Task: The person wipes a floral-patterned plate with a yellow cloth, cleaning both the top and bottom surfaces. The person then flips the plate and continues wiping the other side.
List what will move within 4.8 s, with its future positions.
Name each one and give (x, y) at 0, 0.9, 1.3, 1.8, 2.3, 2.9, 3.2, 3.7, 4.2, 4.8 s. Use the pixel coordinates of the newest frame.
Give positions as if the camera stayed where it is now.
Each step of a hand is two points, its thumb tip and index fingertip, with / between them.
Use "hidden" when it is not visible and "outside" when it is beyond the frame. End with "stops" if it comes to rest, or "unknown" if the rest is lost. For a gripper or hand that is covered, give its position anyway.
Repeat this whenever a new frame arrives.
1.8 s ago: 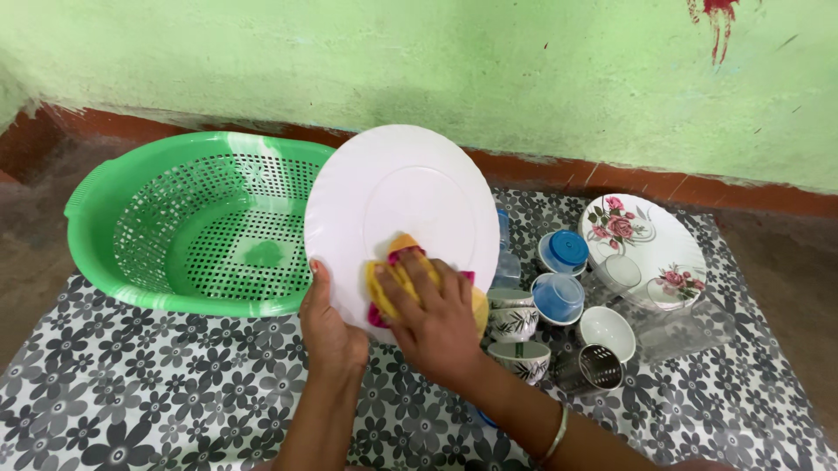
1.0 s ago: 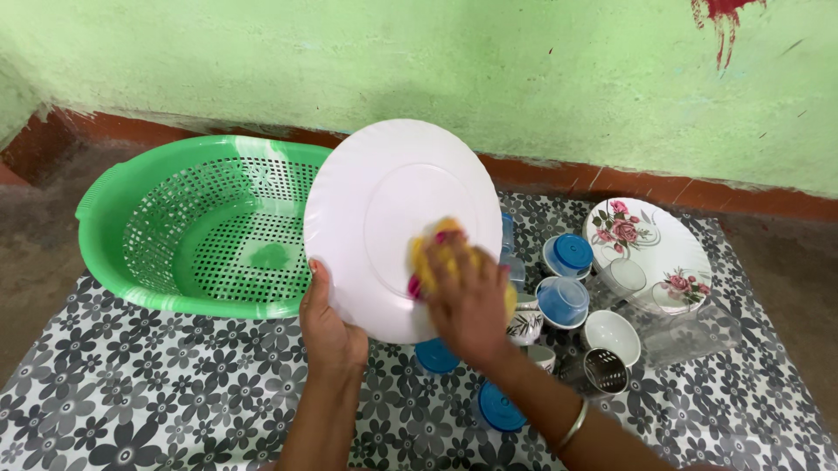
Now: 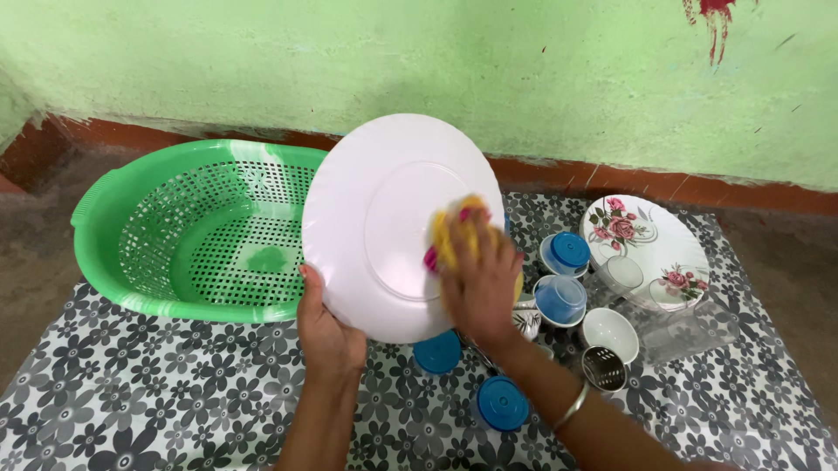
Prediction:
large white plate: (403, 229) (412, 236) (417, 237) (409, 239) (412, 242) (414, 243) (422, 246) (411, 247) (425, 247) (411, 243)
yellow and pink cloth: (469, 247) (462, 227) (412, 265) (468, 215) (408, 268) (452, 257) (407, 288) (477, 225) (419, 270) (480, 256)
left hand: (303, 269)/(336, 246) (309, 272)/(338, 248) (315, 273)/(343, 250) (312, 272)/(337, 250) (313, 275)/(340, 253) (318, 276)/(341, 255) (322, 283)/(349, 263) (316, 280)/(342, 260) (328, 279)/(354, 260) (314, 276)/(337, 256)
right hand: (447, 266)/(456, 217) (435, 252)/(432, 198) (381, 304)/(363, 254) (437, 234)/(434, 185) (374, 300)/(360, 254) (424, 282)/(407, 238) (378, 323)/(354, 287) (449, 251)/(436, 209) (388, 302)/(362, 265) (454, 276)/(442, 233)

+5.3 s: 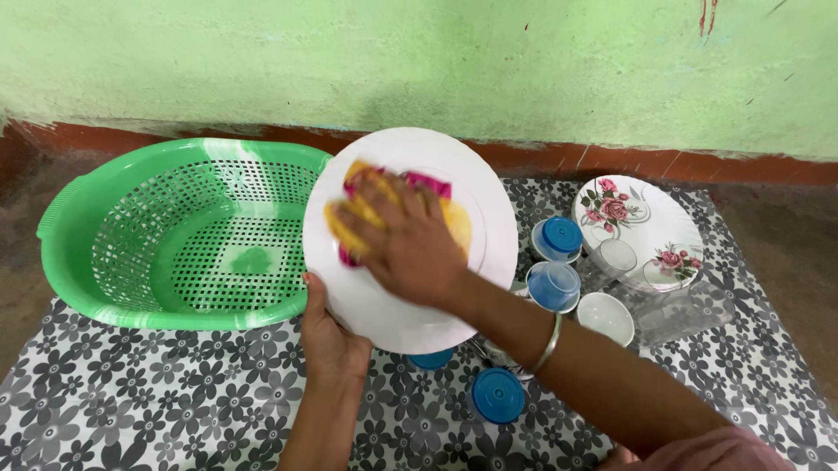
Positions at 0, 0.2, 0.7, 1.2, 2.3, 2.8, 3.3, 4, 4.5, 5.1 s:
large white plate: (410, 241) (406, 238) (402, 233) (417, 246) (413, 242) (395, 231) (411, 239) stops
yellow and pink cloth: (390, 216) (438, 182) (411, 277) (424, 181) (420, 179) (433, 267) (411, 182) (407, 273) (448, 179) (397, 255)
right hand: (362, 254)/(338, 206) (403, 204)/(394, 157) (379, 319)/(360, 273) (392, 205)/(380, 157) (388, 206)/(374, 158) (404, 306)/(393, 258) (381, 209)/(364, 160) (376, 317)/(357, 271) (416, 205)/(412, 153) (366, 302)/(343, 251)

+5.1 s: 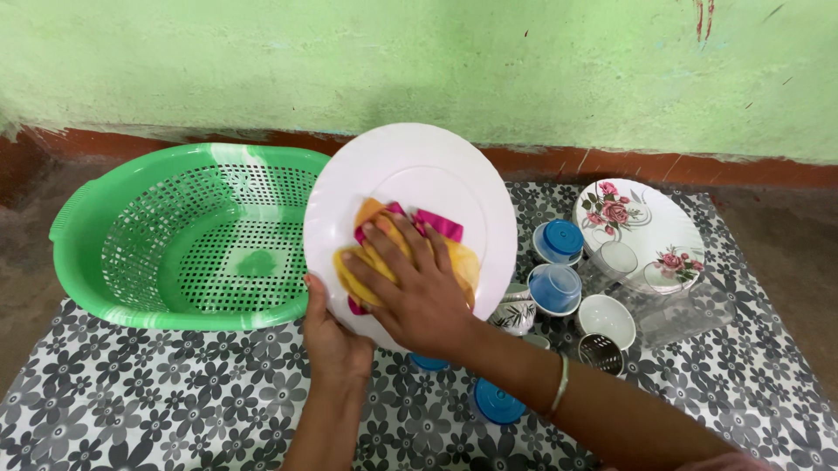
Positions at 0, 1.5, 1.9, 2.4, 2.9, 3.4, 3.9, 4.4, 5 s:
large white plate: (410, 238) (427, 253) (400, 247) (416, 254) (396, 248) (420, 259) (396, 245) (412, 249) (396, 243)
yellow and pink cloth: (399, 258) (423, 192) (458, 252) (406, 230) (456, 251) (395, 233) (481, 228) (381, 244) (481, 235)
left hand: (308, 276)/(336, 253) (325, 279)/(351, 261) (305, 279)/(330, 258) (318, 281)/(341, 263) (303, 278)/(328, 259) (323, 284)/(345, 265) (304, 279)/(324, 259) (314, 282)/(338, 261) (302, 277)/(325, 257)
right hand: (369, 304)/(346, 253) (392, 223)/(379, 175) (430, 283)/(416, 234) (377, 267)/(357, 219) (429, 284)/(415, 236) (367, 271)/(343, 220) (455, 251)/(457, 203) (354, 282)/(325, 236) (459, 240)/(467, 196)

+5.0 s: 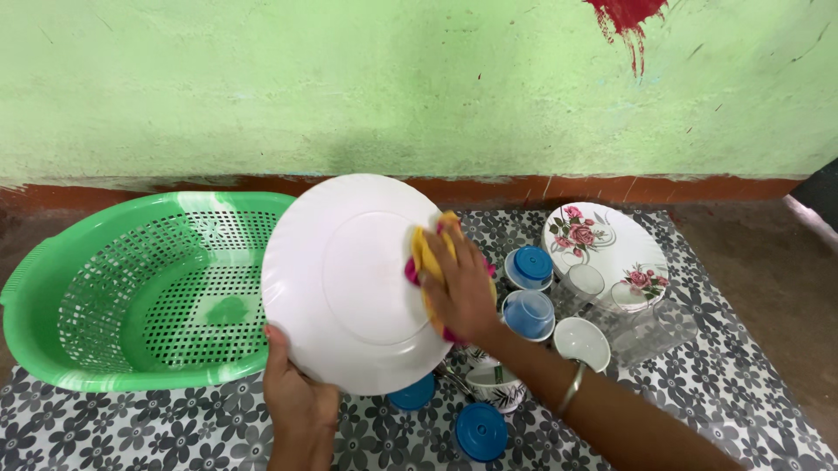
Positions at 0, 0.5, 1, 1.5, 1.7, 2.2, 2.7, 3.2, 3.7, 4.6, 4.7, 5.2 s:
large white plate: (363, 284) (376, 287) (365, 285) (381, 290) (388, 294) (364, 284) (386, 291) (369, 293) (382, 289) (376, 289) stops
yellow and pink cloth: (446, 270) (347, 289) (424, 239) (364, 310) (370, 257) (440, 288) (375, 269) (451, 275) (363, 302) (376, 331) (361, 322) (423, 255)
left hand: (267, 327)/(293, 303) (283, 326)/(309, 300) (266, 327)/(293, 303) (281, 329)/(308, 305) (285, 328)/(312, 306) (264, 327)/(293, 301) (287, 328)/(310, 304) (273, 329)/(299, 308) (280, 328)/(308, 305) (274, 331)/(302, 309) (278, 334)/(310, 309) (280, 333)/(308, 311)
right hand: (425, 277)/(430, 233) (328, 336)/(292, 288) (396, 256)/(394, 209) (341, 354)/(308, 313) (348, 301)/(321, 252) (421, 323)/(405, 276) (351, 310)/(322, 264) (427, 297)/(421, 250) (343, 348)/(308, 309) (352, 378)/(323, 338) (338, 373)/(306, 330) (392, 282)/(379, 237)

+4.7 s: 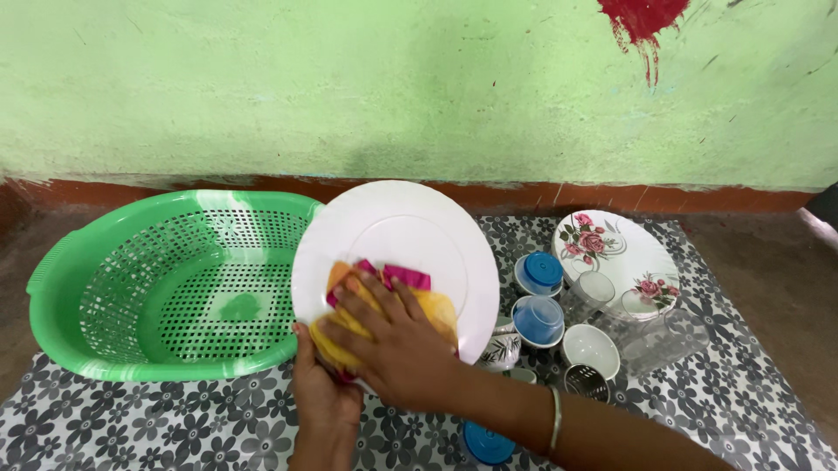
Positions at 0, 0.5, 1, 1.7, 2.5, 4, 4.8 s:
large white plate: (395, 289) (393, 292) (393, 293) (385, 288) (398, 288) (387, 285) (381, 279)
yellow and pink cloth: (378, 318) (440, 254) (385, 321) (451, 262) (424, 229) (413, 315) (454, 272)
right hand: (355, 367)/(325, 323) (409, 280)/(397, 235) (361, 366)/(336, 320) (426, 289)/(414, 242) (395, 256)/(380, 211) (389, 359)/(371, 312) (430, 298)/(420, 250)

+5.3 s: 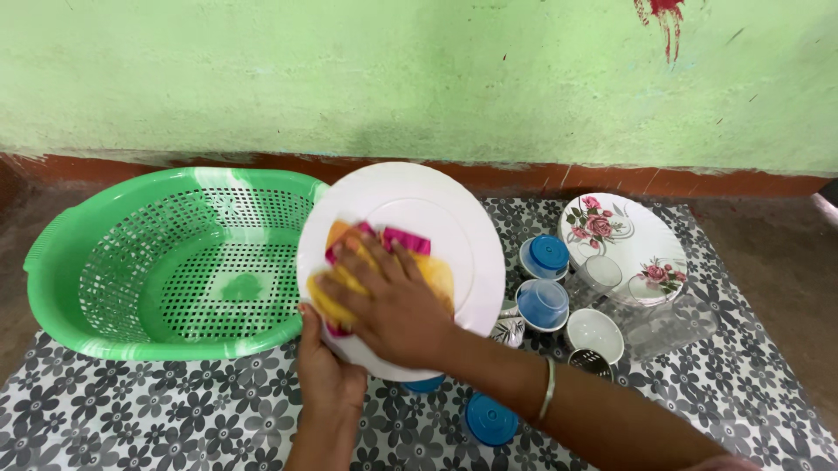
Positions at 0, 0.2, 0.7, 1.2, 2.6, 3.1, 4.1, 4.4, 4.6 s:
large white plate: (401, 272) (404, 270) (380, 261) (403, 270) (384, 263) (396, 264) (404, 270) (396, 268) (395, 267)
yellow and pink cloth: (375, 276) (409, 220) (437, 290) (394, 245) (466, 263) (397, 252) (391, 262) (452, 254) (429, 308)
left hand: (301, 307)/(330, 284) (303, 303)/(331, 282) (288, 302)/(305, 279) (304, 303)/(330, 282) (288, 301)/(311, 276) (297, 300)/(324, 277) stops
right hand: (348, 316)/(319, 274) (389, 261)/(365, 211) (412, 322)/(400, 276) (376, 286)/(347, 239) (443, 291)/(439, 241) (374, 296)/(351, 244) (370, 302)/(345, 253) (424, 271)/(419, 220) (424, 338)/(394, 283)

